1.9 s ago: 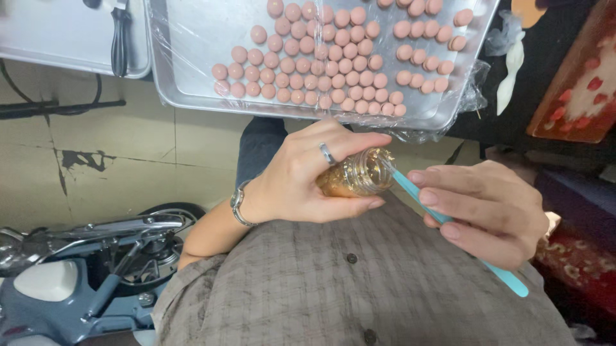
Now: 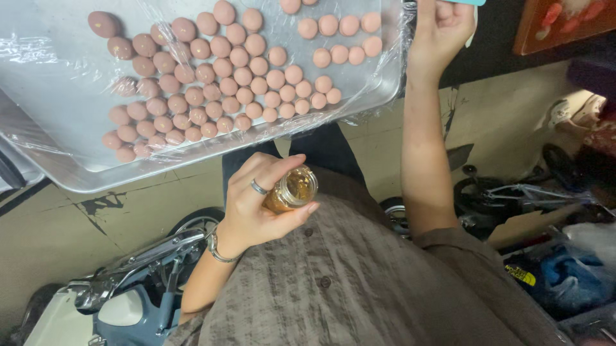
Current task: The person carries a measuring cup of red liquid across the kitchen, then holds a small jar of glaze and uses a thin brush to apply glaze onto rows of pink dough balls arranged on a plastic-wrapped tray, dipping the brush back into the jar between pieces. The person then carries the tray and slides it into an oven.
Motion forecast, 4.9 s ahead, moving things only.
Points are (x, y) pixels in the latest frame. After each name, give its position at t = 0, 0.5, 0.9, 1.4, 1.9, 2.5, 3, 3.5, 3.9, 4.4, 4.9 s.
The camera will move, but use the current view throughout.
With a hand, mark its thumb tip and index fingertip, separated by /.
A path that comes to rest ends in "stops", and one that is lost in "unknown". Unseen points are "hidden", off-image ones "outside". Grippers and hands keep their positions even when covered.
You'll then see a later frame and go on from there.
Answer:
small glass jar of gold flakes: (291, 190) (296, 181) (294, 177) (289, 168) (307, 164) (269, 138) (295, 165) (310, 171) (310, 178) (310, 179) (308, 169)
turquoise tweezers: (464, 2) (392, 34) (390, 35) (457, 40) (424, 220) (455, 214) (467, 187) (456, 240) (428, 259) (434, 242) (474, 165)
left hand: (314, 203)/(300, 158) (319, 194)/(305, 151) (317, 188)/(303, 146) (317, 179)/(294, 135) (331, 175)/(308, 134) (316, 155)/(314, 149) (323, 195)/(301, 123) (321, 202)/(315, 133) (312, 206)/(321, 143) (312, 206)/(322, 141) (314, 201)/(318, 128)
right hand: outside (386, 20)/(389, 16) (382, 20)/(385, 19) (442, 43)/(455, 36) (387, 206)/(427, 201) (397, 201)/(439, 187) (408, 180)/(462, 160) (395, 221)/(438, 212) (369, 240)/(406, 230) (373, 223)/(411, 212) (433, 168)/(464, 137)

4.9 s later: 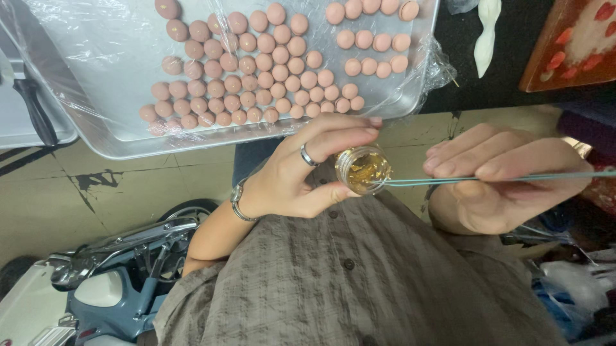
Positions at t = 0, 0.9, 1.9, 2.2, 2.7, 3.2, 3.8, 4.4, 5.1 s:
small glass jar of gold flakes: (356, 167) (319, 143) (319, 144) (319, 144) (319, 144) (318, 143) (317, 143) (318, 143) (325, 135)
turquoise tweezers: (496, 179) (457, 27) (458, 25) (456, 25) (459, 40) (426, 44) (427, 42) (434, 41) (480, 182)
left hand: (356, 194)/(371, 134) (327, 164)/(319, 115) (326, 165)/(319, 117) unknown
right hand: (463, 177)/(491, 157) (456, 12)/(462, 8) (452, 10)/(459, 8) (448, 13)/(459, 9) (453, 32)/(457, 29) (434, 33)/(439, 10) (437, 30)/(440, 6) (450, 28)/(442, 15) (474, 185)/(484, 161)

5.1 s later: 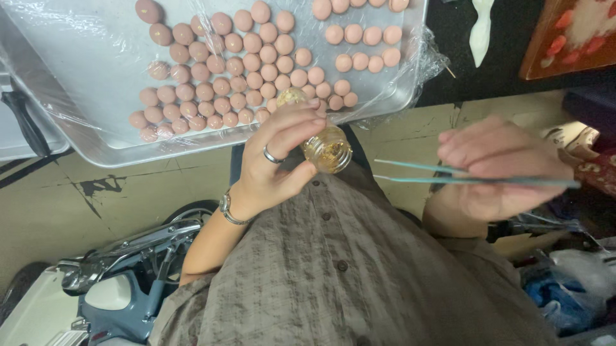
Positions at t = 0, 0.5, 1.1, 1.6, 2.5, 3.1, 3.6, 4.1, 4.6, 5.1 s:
small glass jar of gold flakes: (314, 135) (302, 134) (298, 146) (296, 147) (297, 139) stops
turquoise tweezers: (476, 178) (420, 208) (385, 227) (379, 223) (416, 48) (392, 31) (391, 30) (396, 32) (413, 14) (412, 14)
left hand: (321, 159)/(318, 123) (320, 163)/(329, 141) (318, 168)/(325, 147) (320, 170)/(319, 145) (305, 156)/(290, 123) stops
right hand: (470, 180)/(479, 156) (407, 203)/(426, 196) (371, 208)/(382, 209) (367, 212)/(380, 212) (408, 37)/(413, 37) (384, 34)/(391, 31) (384, 33)/(392, 30) (388, 32)/(396, 28) (414, 14)/(418, 10) (415, 12)/(418, 8)

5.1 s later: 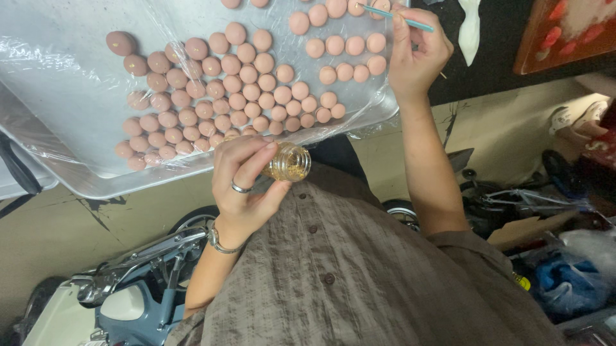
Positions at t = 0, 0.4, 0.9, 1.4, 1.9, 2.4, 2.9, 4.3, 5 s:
small glass jar of gold flakes: (283, 161) (282, 161) (283, 161) (284, 160) (283, 160) (279, 161) (280, 161) (284, 185) (278, 190)
turquoise tweezers: (397, 17) (395, 18) (395, 17) (397, 16) (383, 37) (363, 31) (364, 37) (429, 329) (390, 301)
left hand: (293, 175)/(273, 148) (293, 175)/(271, 147) (294, 175)/(273, 147) (295, 174)/(274, 146) (293, 174)/(272, 146) (291, 175)/(268, 146) (291, 175)/(268, 147) (314, 207)/(290, 219) (305, 201)/(293, 211)
right hand: (399, 16)/(402, 12) (398, 16)/(401, 11) (398, 15)/(400, 11) (400, 15)/(402, 11) (378, 42)/(375, 22) (365, 44)/(365, 20) (367, 43)/(363, 10) (408, 315)/(425, 320) (361, 273)/(372, 280)

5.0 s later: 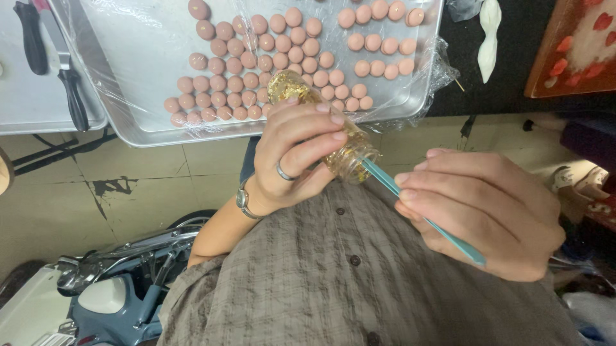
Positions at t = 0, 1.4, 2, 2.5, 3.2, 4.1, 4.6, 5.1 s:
small glass jar of gold flakes: (323, 127) (335, 140) (345, 140) (340, 138) (337, 142) (341, 142) stops
turquoise tweezers: (421, 210) (489, 149) (474, 211) (438, 198) (426, 187) (432, 184) (438, 183) (446, 176)
left hand: (341, 149)/(339, 138) (351, 167)/(338, 124) (364, 164)/(337, 110) (361, 158)/(331, 122) (365, 157)/(321, 132) (364, 158)/(326, 134) stops
right hand: (394, 193)/(408, 184) (499, 155)/(490, 137) (444, 187)/(467, 187) (421, 178)/(440, 175) (417, 178)/(437, 169) (422, 179)/(442, 169) (436, 179)/(447, 166) (442, 174)/(451, 161)

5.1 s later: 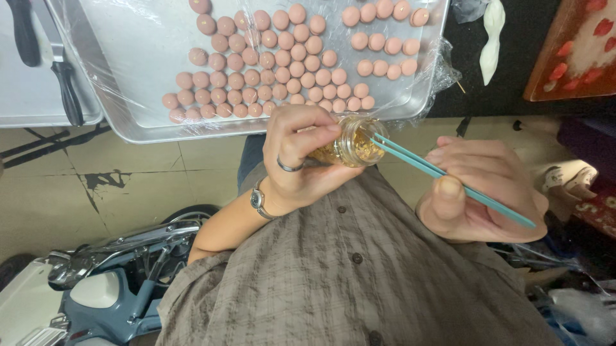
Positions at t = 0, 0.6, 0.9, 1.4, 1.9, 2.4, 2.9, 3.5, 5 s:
small glass jar of gold flakes: (346, 142) (347, 144) (345, 144) (300, 137) (313, 137) (317, 136) (316, 137) (317, 139) (340, 140)
turquoise tweezers: (452, 181) (450, 183) (468, 175) (481, 67) (444, 64) (439, 61) (442, 63) (416, 75) (433, 193)
left hand: (368, 158)/(332, 132) (368, 158)/(333, 133) (365, 159)/(330, 134) (327, 148)/(283, 123) (335, 152)/(301, 123) (336, 152)/(305, 122) (334, 154)/(304, 123) (335, 157)/(305, 127) (371, 160)/(329, 124)
right hand: (449, 180)/(458, 166) (455, 185)/(461, 170) (482, 178)/(496, 165) (492, 65)/(489, 61) (451, 59)/(451, 54) (444, 58)/(442, 58) (448, 61)/(447, 59) (428, 66)/(430, 45) (420, 183)/(440, 171)

